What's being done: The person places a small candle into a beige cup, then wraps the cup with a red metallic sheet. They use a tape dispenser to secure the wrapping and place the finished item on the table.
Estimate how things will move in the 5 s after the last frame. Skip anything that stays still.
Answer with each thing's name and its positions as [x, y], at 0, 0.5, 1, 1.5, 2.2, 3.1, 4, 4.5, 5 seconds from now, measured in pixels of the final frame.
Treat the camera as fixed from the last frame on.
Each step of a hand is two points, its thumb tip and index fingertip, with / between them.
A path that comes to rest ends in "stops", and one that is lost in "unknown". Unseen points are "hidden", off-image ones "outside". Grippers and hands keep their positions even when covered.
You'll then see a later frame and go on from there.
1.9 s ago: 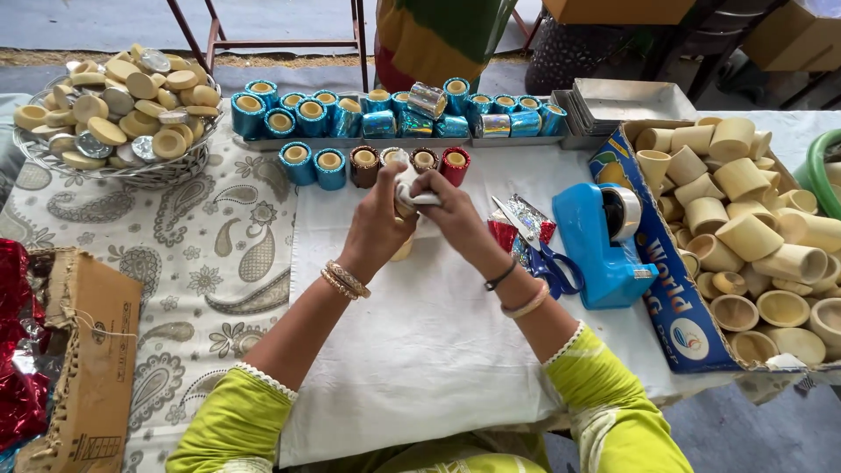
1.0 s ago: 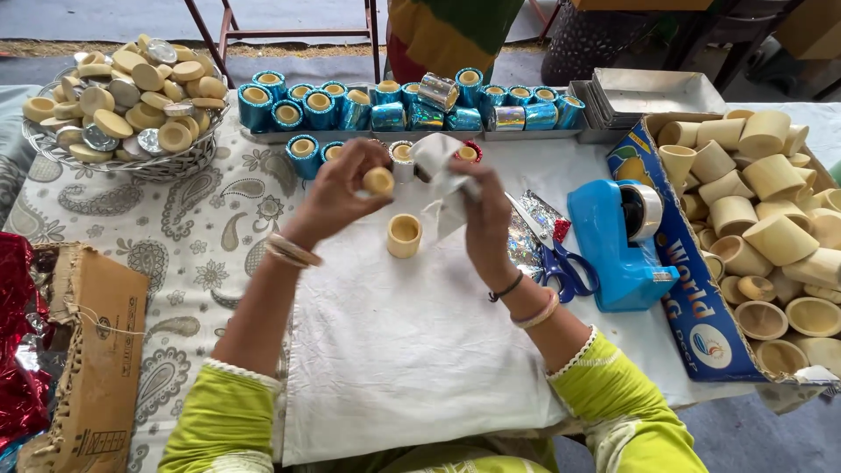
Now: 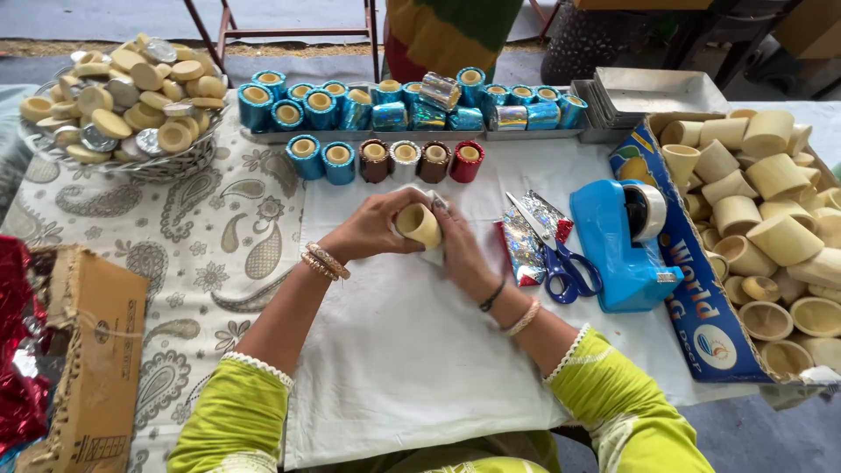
beige wooden cup: [419, 226] [419, 215] [421, 244] [415, 239] stops
white wiping cloth: [435, 206] [481, 184] [599, 152] [576, 220] stops
red and silver metallic sheet: [531, 239] [531, 239] [531, 239] [543, 235] [520, 255] [470, 276] [441, 265] [440, 277] [445, 286]
blue-handled scissors: [553, 250] [553, 250] [553, 250] [559, 241] hidden [548, 204] stops
left hand: [422, 252]/[429, 210] [419, 240]/[420, 197] [412, 267]/[422, 233] [473, 266]/[494, 252] [439, 296]/[458, 273] [419, 246]/[410, 230] [420, 239]/[422, 236] [418, 240]/[418, 240] [421, 247]/[423, 247]
right hand: [440, 206]/[425, 195] [496, 168]/[495, 191] [582, 170]/[574, 173] [531, 225]/[549, 208] [509, 215]/[502, 192] [465, 258]/[454, 244] [456, 233]/[453, 233] [444, 231]/[437, 223] [431, 234]/[428, 235]

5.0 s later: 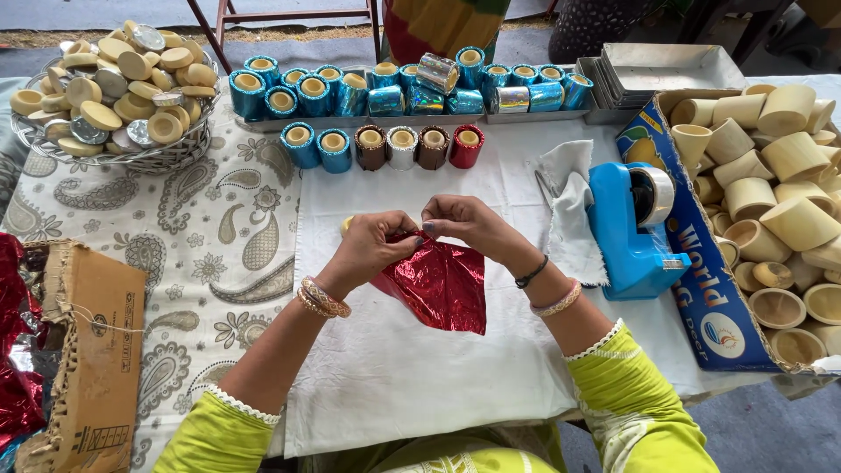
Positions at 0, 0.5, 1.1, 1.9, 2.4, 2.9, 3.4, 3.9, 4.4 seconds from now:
red and silver metallic sheet: [436, 281] [425, 282] [423, 270] [427, 267] [428, 274] [426, 268] [420, 262] [424, 261] [432, 269]
left hand: [418, 239]/[420, 239] [415, 240]/[419, 235] [406, 235]/[403, 231] [402, 234]/[406, 224] [414, 239]/[414, 232] [408, 230]/[408, 228] [395, 227]/[396, 225] [400, 230]/[401, 225] [407, 233]/[408, 229]
right hand: [428, 226]/[425, 226] [431, 218]/[422, 218] [438, 239]/[430, 219] [439, 230]/[430, 218] [425, 218]/[426, 222] [472, 182]/[475, 186] [712, 231]/[721, 231] [689, 266]/[699, 247] [489, 203]/[479, 192]

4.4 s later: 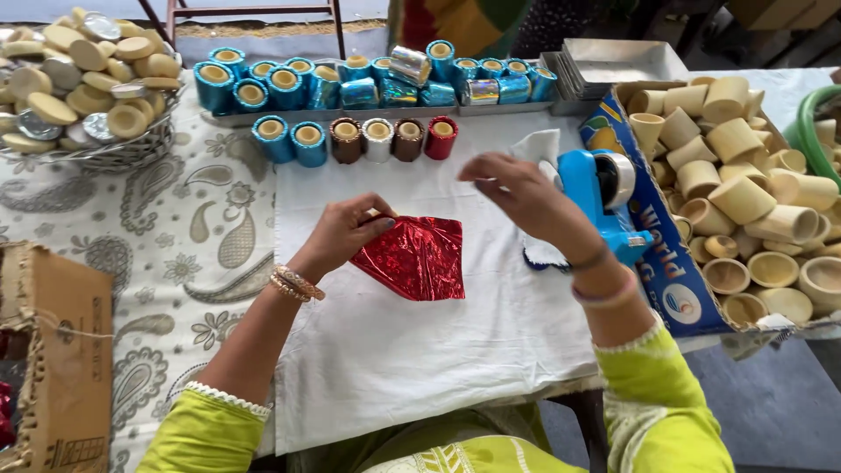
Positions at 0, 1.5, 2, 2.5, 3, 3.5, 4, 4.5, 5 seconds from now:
beige wooden cup: hidden [416, 187] [487, 132] [415, 218] [410, 221] stops
red and silver metallic sheet: [414, 258] [396, 244] [419, 215] [412, 231] [426, 237] [427, 224] [423, 229] [409, 233] [409, 229]
left hand: [390, 221]/[391, 216] [373, 207]/[371, 199] [408, 251]/[421, 244] [401, 267]/[409, 255] [415, 244]/[406, 202] [412, 245]/[404, 199] [415, 243]/[402, 196] [419, 242]/[401, 189] [418, 243]/[404, 204]
right hand: [473, 186]/[463, 176] [417, 199]/[407, 170] [495, 140]/[484, 103] [413, 216]/[403, 204] [408, 215]/[414, 210] [444, 211]/[436, 183] [421, 203]/[419, 176] [404, 225]/[413, 195] [436, 228]/[439, 207]

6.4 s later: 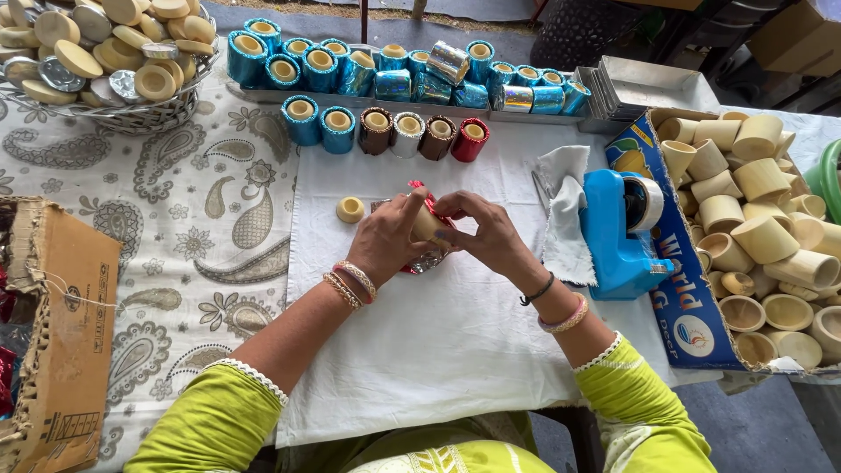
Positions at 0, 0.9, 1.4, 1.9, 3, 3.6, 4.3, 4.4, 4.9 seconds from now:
left hand: [435, 247]/[425, 194] [422, 241]/[417, 197] [407, 218]/[432, 182] [419, 232]/[434, 202] [423, 229]/[439, 197] [417, 207]/[428, 188] [435, 229]/[433, 196] [435, 233]/[433, 199] [430, 236]/[432, 209]
right hand: [436, 234]/[436, 207] [427, 245]/[416, 220] [435, 239]/[429, 223] [440, 238]/[445, 210] [447, 227]/[456, 192] [446, 231]/[450, 196] [442, 229]/[446, 197] [442, 229]/[446, 198] [443, 230]/[449, 206]

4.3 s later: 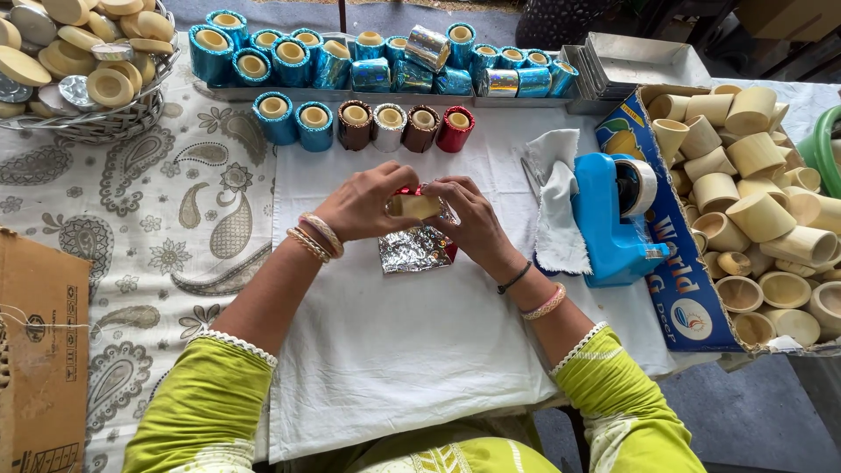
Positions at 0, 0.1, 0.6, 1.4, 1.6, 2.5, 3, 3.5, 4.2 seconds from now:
strip of clear tape: hidden hidden hidden hidden hidden [652, 248] [656, 234] [642, 227] [653, 238]
left hand: [417, 223]/[413, 188] [418, 226]/[414, 191] [413, 230]/[413, 202] [410, 234]/[419, 212] [410, 234]/[413, 214] stops
right hand: [425, 221]/[427, 188] [425, 222]/[427, 189] [426, 222]/[430, 197] [434, 228]/[433, 203] [474, 224]/[483, 208] [683, 244]/[685, 234] [664, 232]/[662, 234] [644, 234]/[650, 235] [663, 249]/[681, 241]

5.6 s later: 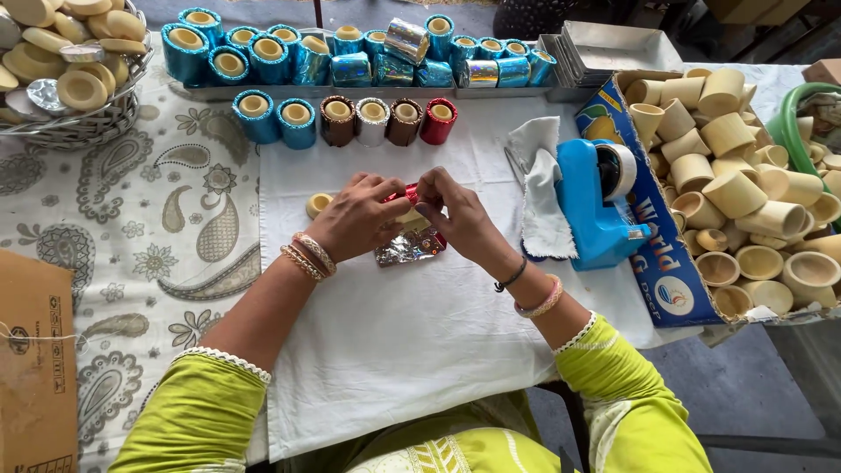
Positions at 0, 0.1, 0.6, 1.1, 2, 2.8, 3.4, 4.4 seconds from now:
beige wooden cup: [407, 214] [407, 215] [413, 209] [411, 209] [412, 210] [411, 211] [413, 207] [400, 198]
red and silver metallic sheet: [410, 230] [410, 230] [413, 226] [414, 225] [414, 225] [412, 228] [414, 223] [411, 213]
left hand: [402, 227]/[407, 208] [401, 228]/[408, 207] [402, 227]/[409, 208] [402, 224]/[409, 208] [402, 223]/[407, 209] [402, 225]/[409, 207] [398, 221]/[417, 200] [407, 211]/[396, 168]
right hand: [417, 204]/[424, 190] [416, 205]/[424, 192] [412, 213]/[419, 197] [434, 207]/[436, 194] [433, 208]/[432, 200] [417, 200]/[419, 193] [425, 189]/[425, 182] [446, 192]/[448, 167]

